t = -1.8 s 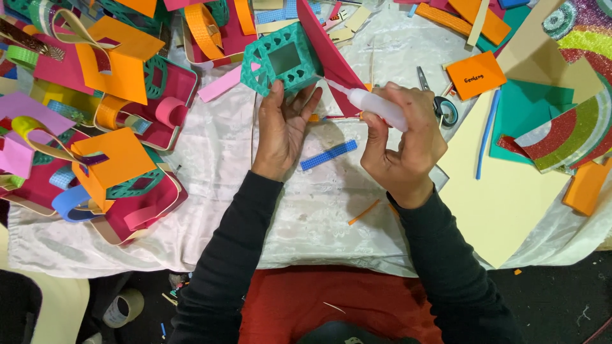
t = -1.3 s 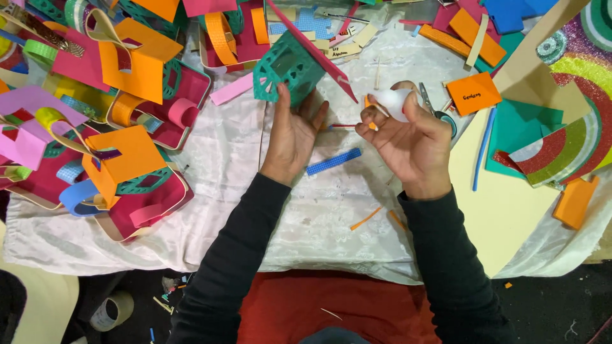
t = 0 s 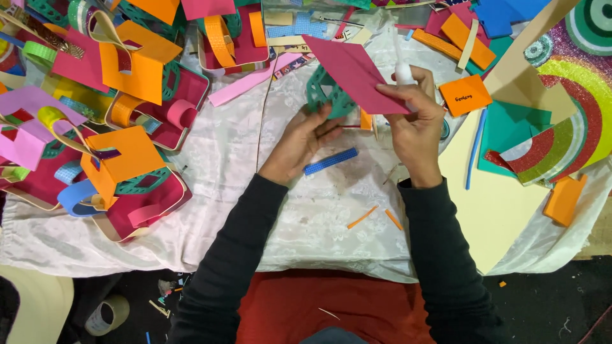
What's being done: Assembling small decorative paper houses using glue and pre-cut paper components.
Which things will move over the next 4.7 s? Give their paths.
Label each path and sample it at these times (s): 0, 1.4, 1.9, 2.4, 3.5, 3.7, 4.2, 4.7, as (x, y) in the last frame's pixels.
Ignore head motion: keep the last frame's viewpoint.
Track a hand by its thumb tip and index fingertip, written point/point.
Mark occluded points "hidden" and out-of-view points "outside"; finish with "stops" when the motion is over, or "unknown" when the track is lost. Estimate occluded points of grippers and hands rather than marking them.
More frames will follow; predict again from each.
green paper house on a crimson base: (344, 82) (318, 113) (327, 103) (331, 111) (340, 111) stops
white glue bottle: (404, 75) (432, 83) (442, 77) (453, 98) (419, 123) (416, 123) (418, 126) (419, 130)
left hand: (326, 107)/(329, 102) (293, 120)/(305, 106) (309, 119)/(315, 97) (302, 129)/(312, 111) (324, 138)/(321, 115) stops
right hand: (372, 97)/(377, 84) (450, 75)/(448, 68) (448, 74)/(447, 70) (467, 90)/(450, 101) (414, 122)/(419, 113) (408, 121)/(412, 116) (413, 124)/(414, 117) (414, 127)/(415, 120)

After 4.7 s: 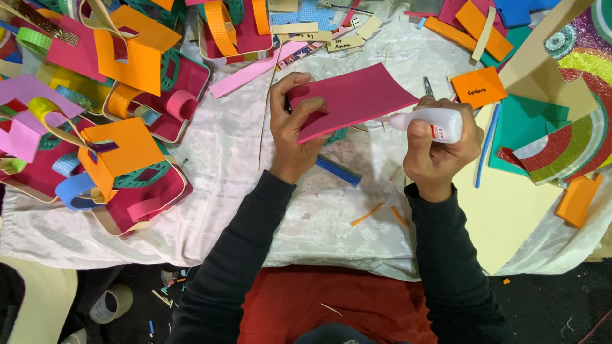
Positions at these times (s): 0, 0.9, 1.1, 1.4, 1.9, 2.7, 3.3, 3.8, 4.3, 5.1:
green paper house on a crimson base: (347, 103) (348, 104) (348, 103) (349, 104) (348, 104) (351, 104) (342, 90) (346, 109) (349, 103) (350, 96)
white glue bottle: (431, 124) (431, 126) (432, 125) (435, 128) (430, 128) (413, 135) (506, 70) (429, 85) hidden hidden
left hand: (331, 133)/(327, 108) (333, 135)/(328, 109) (333, 135)/(328, 108) (332, 134)/(328, 109) (332, 135)/(328, 108) (334, 139)/(330, 109) (346, 123)/(324, 87) (332, 119)/(298, 73) (313, 91)/(313, 76) (328, 98)/(323, 76)
right hand: (426, 121)/(426, 114) (423, 127)/(426, 117) (422, 125)/(426, 115) (431, 126)/(432, 116) (426, 130)/(427, 120) (403, 132)/(408, 123) (513, 70)/(509, 66) (429, 71)/(444, 73) (376, 144)/(378, 75) (387, 118)/(372, 81)

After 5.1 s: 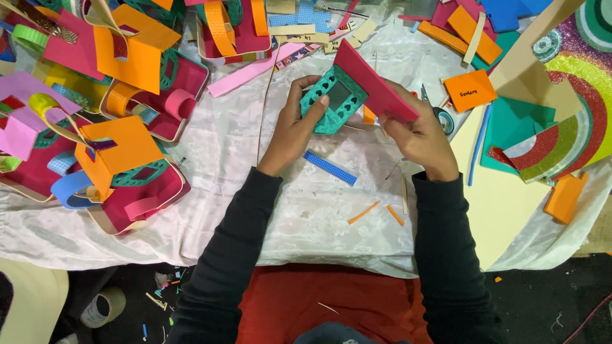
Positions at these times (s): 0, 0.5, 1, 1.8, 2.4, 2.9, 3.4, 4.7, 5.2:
green paper house on a crimson base: (348, 97) (347, 98) (354, 104) (358, 78) (326, 78) (337, 110) (346, 96) (354, 83) (330, 60)
left hand: (327, 97)/(321, 76) (326, 99)/(322, 78) (332, 104)/(331, 82) (327, 109)/(322, 66) (324, 114)/(304, 70) (300, 101)/(318, 105) (290, 90)/(345, 78) (316, 96)/(327, 89) (299, 88)/(293, 69)
right hand: (384, 118)/(370, 81) (382, 124)/(369, 86) (379, 137)/(368, 84) (393, 101)/(394, 72) (376, 93)/(351, 93) (353, 137)/(369, 87) (354, 114)/(374, 108) (436, 87)/(456, 57) (395, 87)/(399, 79)

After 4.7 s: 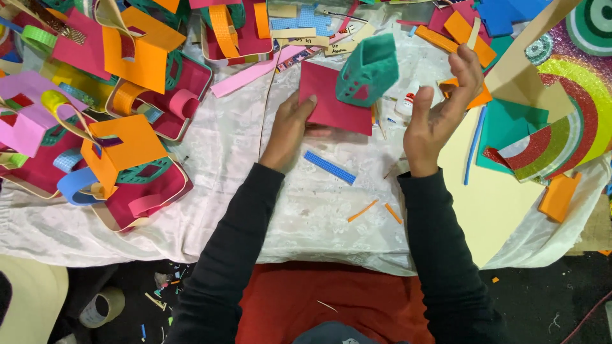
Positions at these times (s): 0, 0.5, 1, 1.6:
green paper house on a crimson base: (352, 84) (328, 62) (310, 58) (315, 59)
left hand: (315, 96)/(325, 90) (299, 89)/(292, 71) (294, 96)/(281, 74) (296, 99)/(284, 74)
right hand: (430, 86)/(449, 58) (391, 88)/(396, 81) (365, 107)/(378, 103) (377, 97)/(381, 94)

